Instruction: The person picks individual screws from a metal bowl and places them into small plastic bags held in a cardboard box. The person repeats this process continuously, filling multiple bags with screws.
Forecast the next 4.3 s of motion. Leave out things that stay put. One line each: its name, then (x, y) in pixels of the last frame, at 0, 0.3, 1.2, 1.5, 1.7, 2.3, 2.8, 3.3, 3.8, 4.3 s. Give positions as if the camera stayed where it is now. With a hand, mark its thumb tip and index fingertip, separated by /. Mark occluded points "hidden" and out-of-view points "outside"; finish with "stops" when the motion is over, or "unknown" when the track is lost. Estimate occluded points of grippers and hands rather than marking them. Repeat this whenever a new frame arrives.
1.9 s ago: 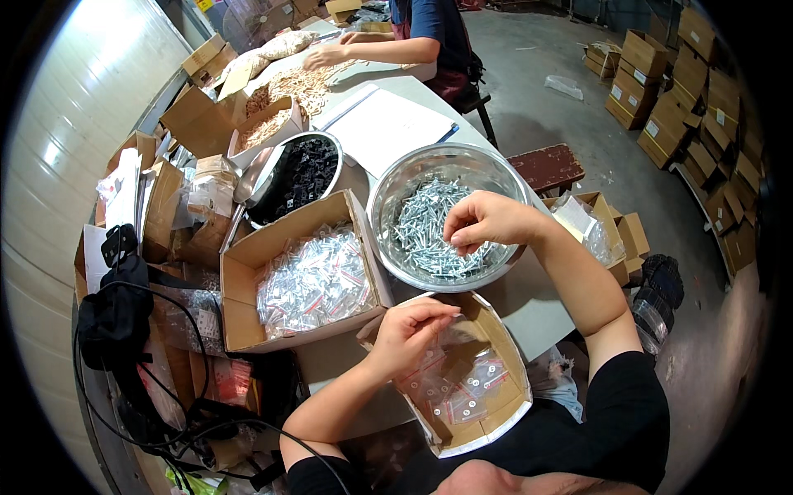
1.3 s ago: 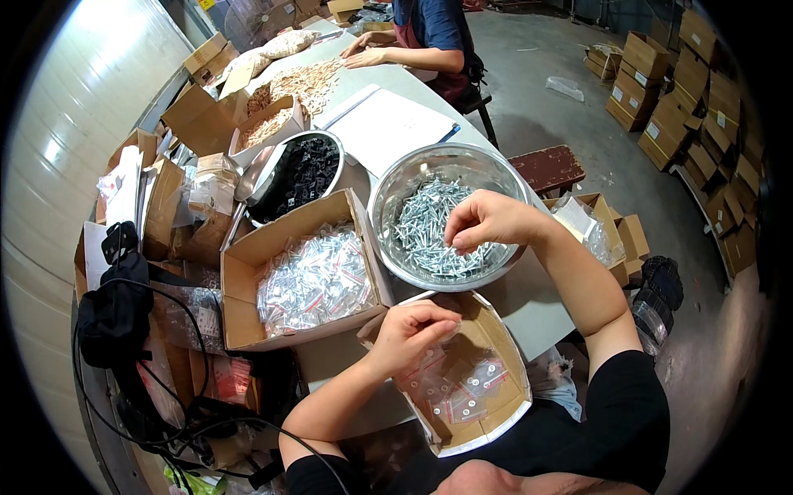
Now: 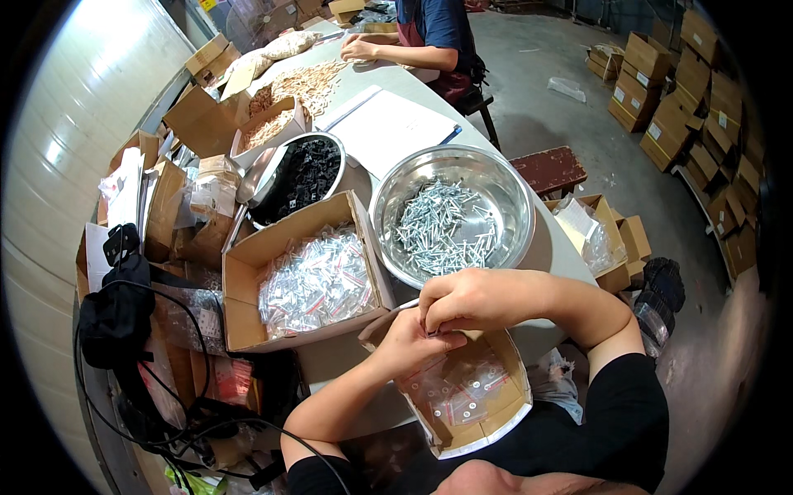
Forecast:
small clear zip bag: hidden hidden hidden hidden hidden hidden hidden hidden (448, 364) (443, 344)
bunch of silver screws: hidden hidden hidden hidden hidden hidden hidden (448, 271) (462, 276) (451, 242)
left hand: (463, 345)/(460, 327) (461, 348)/(458, 317) (456, 355)/(462, 316) (430, 307)/(438, 295) (427, 307)/(430, 303) (406, 314)/(405, 323) (450, 335)/(454, 315) (441, 339)/(438, 328) (446, 351)/(447, 342) (450, 332)/(458, 319)
right hand: (453, 331)/(437, 326) (450, 335)/(433, 326) (443, 341)/(439, 332) (441, 318)/(440, 308) (445, 312)/(442, 298) (441, 320)/(452, 317) (459, 274)/(448, 249) (459, 271)/(448, 269) (469, 290)/(453, 279) (448, 233)/(437, 241)

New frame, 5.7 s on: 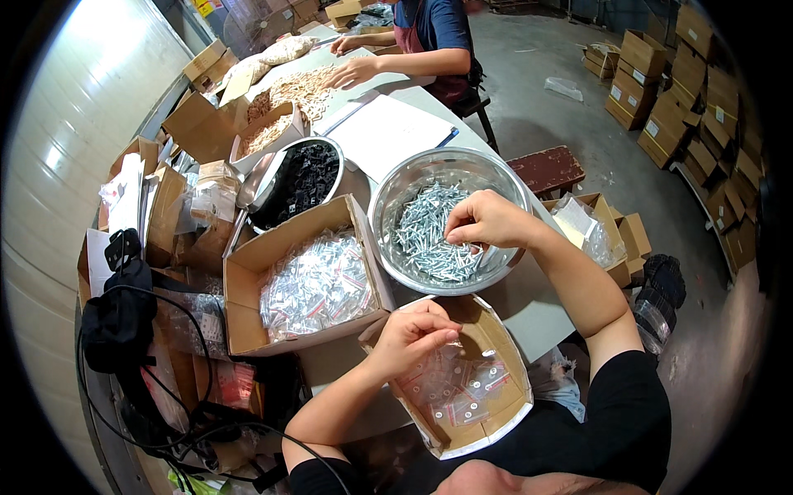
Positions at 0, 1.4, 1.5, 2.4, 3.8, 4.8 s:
small clear zip bag: (447, 346) (426, 330) (425, 330) (423, 323) (423, 325) (426, 336)
bunch of silver screws: (452, 243) (409, 319) (408, 320) (414, 315) (419, 320) (424, 333)
left hand: (454, 337)/(457, 331) (456, 346)/(456, 320) (456, 345)/(455, 320) (451, 327)/(453, 310) (451, 331)/(447, 290) (458, 350)/(458, 315)
right hand: (453, 240)/(453, 240) (421, 321)/(410, 308) (419, 321)/(408, 309) (428, 313)/(422, 304) (429, 311)/(426, 303) (441, 334)/(425, 325)

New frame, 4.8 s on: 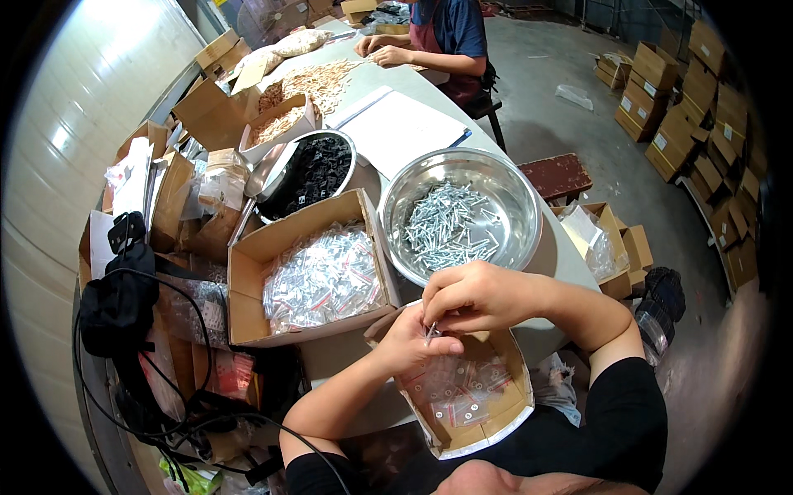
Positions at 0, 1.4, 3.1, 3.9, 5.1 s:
small clear zip bag: (431, 334) (442, 314) hidden hidden hidden
bunch of silver screws: (431, 330) (442, 317) hidden hidden hidden
left hand: (463, 350)/(464, 315) (426, 305)/(431, 303) (460, 384)/(474, 373) (465, 340)/(463, 334) (454, 326)/(453, 323)
right hand: (447, 333)/(433, 323) (446, 305)/(449, 296) (465, 257)/(453, 260) (459, 251)/(455, 249) (463, 252)/(455, 249)

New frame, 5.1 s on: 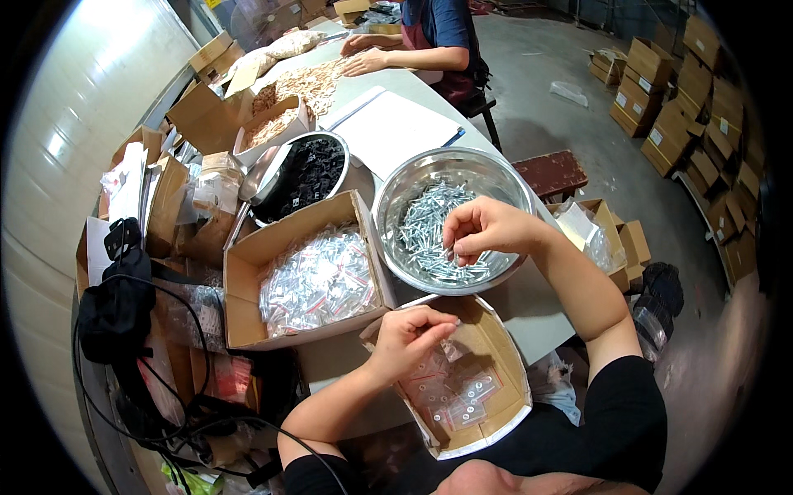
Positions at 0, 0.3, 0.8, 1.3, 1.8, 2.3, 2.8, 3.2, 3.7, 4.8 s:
small clear zip bag: (450, 343) (446, 339) (446, 331) (442, 328) (438, 332) (433, 336) (444, 317) (436, 328) hidden hidden
bunch of silver screws: (452, 256) (445, 274) (440, 298) (435, 319) (437, 327) (443, 324) (449, 321) (440, 330) hidden hidden
left hand: (450, 326)/(449, 323) (453, 327)/(451, 323) (450, 329)/(450, 324) (454, 336)/(456, 316) (460, 335)/(462, 312) (450, 335)/(462, 317) (428, 306)/(433, 306) (417, 310)/(415, 316) (441, 358)/(449, 342) (454, 348)/(442, 339)
right hand: (457, 252)/(449, 249) (456, 275)/(444, 267) (452, 295)/(441, 289) (447, 311)/(440, 303) (452, 326)/(440, 319) (448, 328)/(433, 319) (443, 306)/(445, 297) (446, 310)/(448, 305) (451, 279)/(450, 260) (462, 258)/(451, 253)

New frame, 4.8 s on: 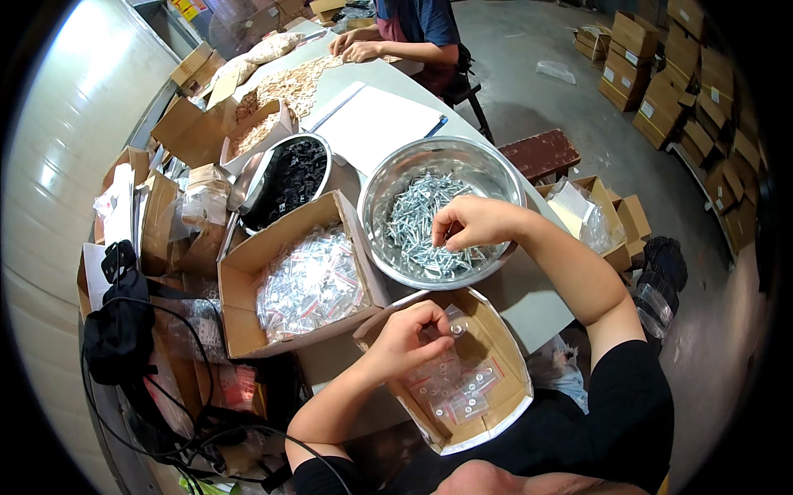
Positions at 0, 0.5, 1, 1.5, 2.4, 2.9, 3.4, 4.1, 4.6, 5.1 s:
small clear zip bag: (452, 327) (456, 333) (437, 334) (434, 332) (437, 315) (431, 309) (443, 321) (434, 326) (435, 335) (423, 319)
bunch of silver screws: (439, 247) (441, 255) (436, 252) (447, 276) (455, 311) (452, 316) (437, 267) (434, 308) (429, 331) (435, 331)
left hand: (451, 342)/(437, 333) (450, 327)/(451, 322) (444, 317)/(443, 316) (434, 315)/(432, 317) (429, 312)/(424, 313) (424, 310)/(428, 299) (443, 315)/(449, 308) (455, 333)/(440, 331) (461, 341)/(457, 315) (437, 322)/(438, 298)
right hand: (453, 250)/(441, 245) (451, 257)/(442, 251) (447, 249)/(435, 248) (450, 271)/(440, 271) (453, 304)/(449, 305) (447, 309)/(441, 309) (441, 262)/(432, 257) (445, 295)/(435, 293) (439, 341)/(426, 332) (439, 325)/(432, 315)

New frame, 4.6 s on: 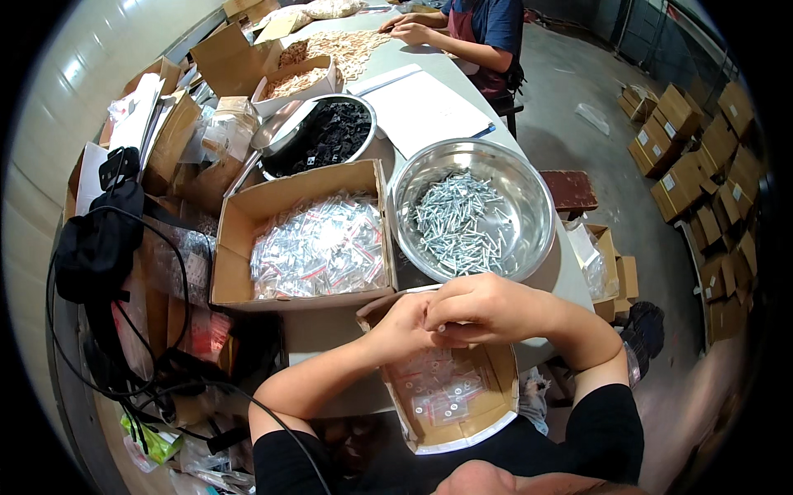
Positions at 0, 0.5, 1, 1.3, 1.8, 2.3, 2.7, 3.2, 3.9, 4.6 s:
small clear zip bag: (439, 332) (437, 313) (446, 323) (438, 325) (357, 361) hidden hidden hidden hidden hidden
bunch of silver screws: (441, 327) (445, 328) (449, 329) (443, 331) (354, 361) hidden hidden hidden hidden hidden
left hand: (464, 344)/(464, 318) (450, 319)/(454, 296) (440, 301)/(442, 305) (430, 302)/(427, 308) (370, 355)/(347, 330) (377, 447)/(375, 451) (390, 428)/(388, 435) (382, 410)/(381, 417) (379, 424)/(377, 430) (369, 382)/(371, 386)
right hand: (447, 339)/(439, 327) (453, 323)/(449, 311) (450, 306)/(453, 302) (457, 308)/(461, 304) (461, 267)/(468, 266) (471, 250)/(477, 247) (476, 239)/(483, 235) (463, 239)/(472, 234) (447, 248)/(452, 243) (429, 259)/(429, 252)

